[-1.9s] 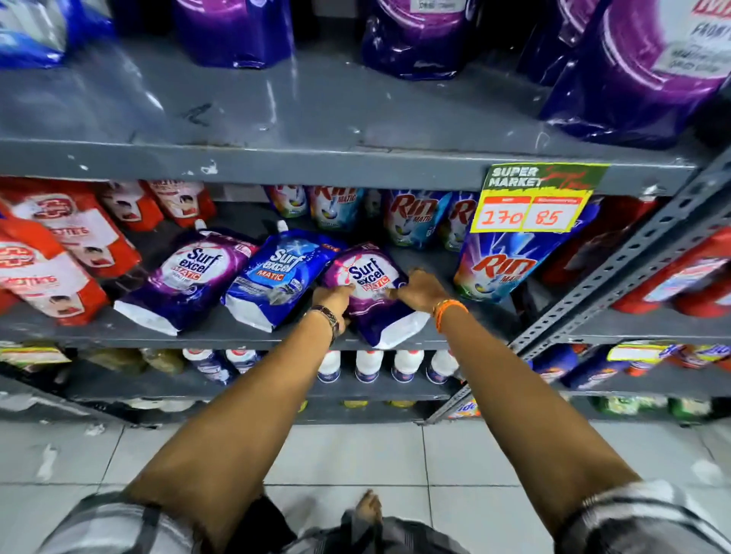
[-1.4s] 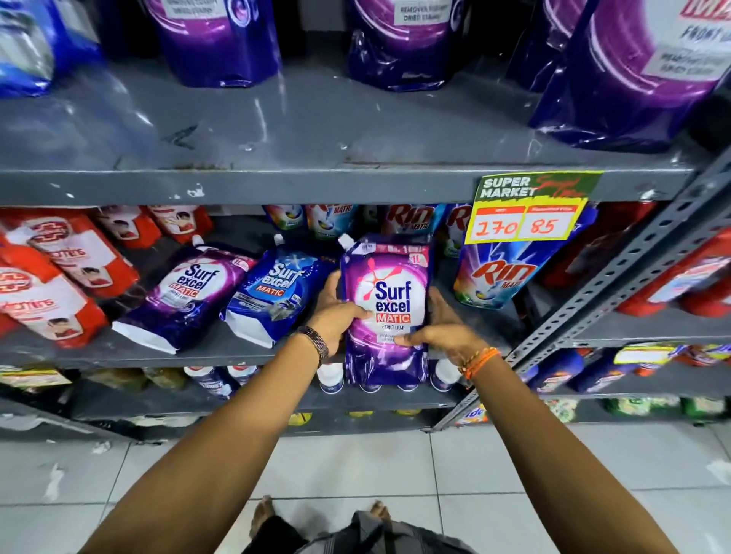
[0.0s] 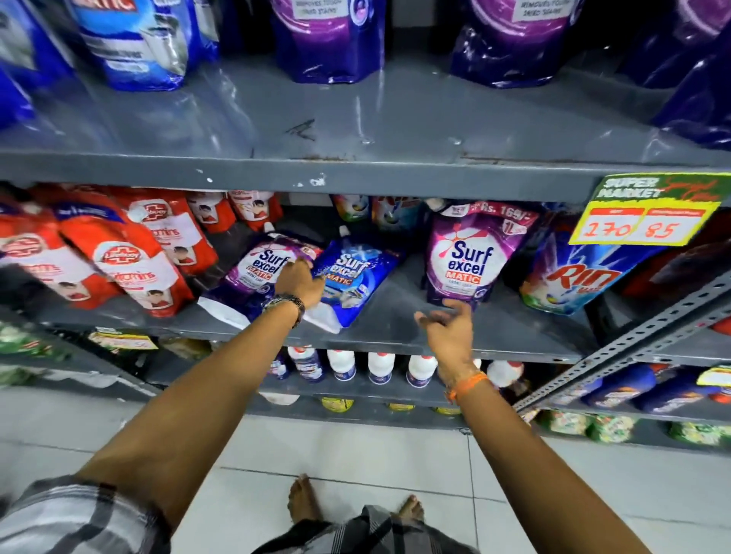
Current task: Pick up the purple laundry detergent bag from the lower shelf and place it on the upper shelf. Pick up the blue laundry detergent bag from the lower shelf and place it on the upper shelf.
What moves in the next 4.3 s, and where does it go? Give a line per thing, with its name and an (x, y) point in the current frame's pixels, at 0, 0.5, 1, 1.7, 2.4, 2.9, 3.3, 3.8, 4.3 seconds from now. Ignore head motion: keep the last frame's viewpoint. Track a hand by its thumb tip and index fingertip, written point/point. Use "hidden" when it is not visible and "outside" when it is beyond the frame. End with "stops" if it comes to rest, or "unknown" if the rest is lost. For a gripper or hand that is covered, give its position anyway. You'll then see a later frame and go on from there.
blue Surf Excel detergent pouch: (346, 281) (344, 286) (343, 268) (352, 251) stops
purple Surf Excel detergent pouch: (258, 275) (258, 275) (258, 275) (258, 275) (262, 279) (256, 275) (246, 246) (242, 239) (230, 204)
left hand: (321, 278)/(309, 274) (330, 296)/(325, 289) (333, 304)/(316, 261) (345, 285)/(313, 230) (248, 278)/(232, 268) (242, 298)/(232, 270) (236, 270)/(217, 234) (232, 271)/(203, 233) (277, 308)/(269, 282)
right hand: (417, 318)/(441, 308) (358, 277)/(362, 281) (360, 277)/(379, 248) (381, 263)/(398, 233) (279, 281)/(287, 281) (268, 299)/(299, 271) (258, 265)/(288, 231) (264, 261)/(287, 233) (398, 315)/(391, 303)

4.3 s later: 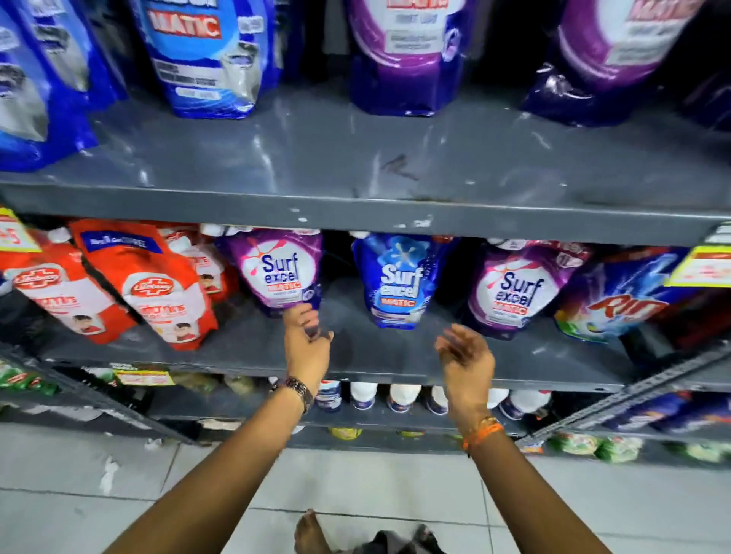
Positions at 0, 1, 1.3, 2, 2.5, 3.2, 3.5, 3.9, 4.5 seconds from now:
purple Surf Excel detergent pouch: (520, 288) (488, 311) (367, 310) (274, 298) stops
blue Surf Excel detergent pouch: (400, 280) (400, 280) (400, 280) (400, 280) (400, 280) (407, 296) (409, 339) (367, 260) outside
left hand: (324, 339)/(314, 311) (467, 363)/(439, 303) (357, 361)/(324, 306) (274, 350)/(236, 300) (364, 372)/(339, 328) (404, 343)/(366, 292) (408, 393)/(365, 315) (358, 386)/(285, 223) (198, 129)/outside
right hand: (450, 347)/(445, 335) (489, 352)/(494, 317) (381, 349)/(386, 315) (295, 339)/(301, 298) (424, 318)/(447, 288) (422, 314)/(427, 290) (426, 358)/(437, 329) (406, 296)/(426, 228) outside

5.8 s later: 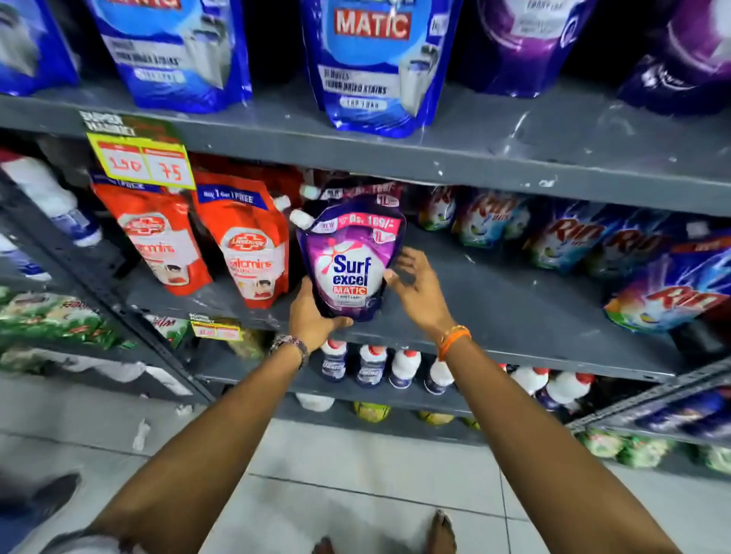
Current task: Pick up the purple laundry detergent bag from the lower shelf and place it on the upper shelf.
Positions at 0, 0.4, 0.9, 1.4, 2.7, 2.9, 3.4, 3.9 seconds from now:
purple Surf Excel detergent pouch: (351, 263) (351, 272) (401, 290) outside (581, 41) stops
purple Surf Excel detergent pouch: (360, 191) (360, 191) (360, 191) (360, 191) (360, 191) (360, 191) (357, 236) (415, 304)
left hand: (355, 322)/(323, 284) (355, 323)/(326, 286) (395, 368)/(362, 308) (588, 170)/(526, 75) (385, 309)/(363, 260) (365, 314)/(327, 266) (358, 281)/(325, 255) (404, 354)/(368, 311)
right hand: (387, 274)/(397, 253) (381, 273)/(382, 266) (450, 289)/(444, 269) outside (535, 241)/(543, 239) (421, 259)/(424, 252) (381, 244)/(389, 224) (433, 306)/(438, 291)

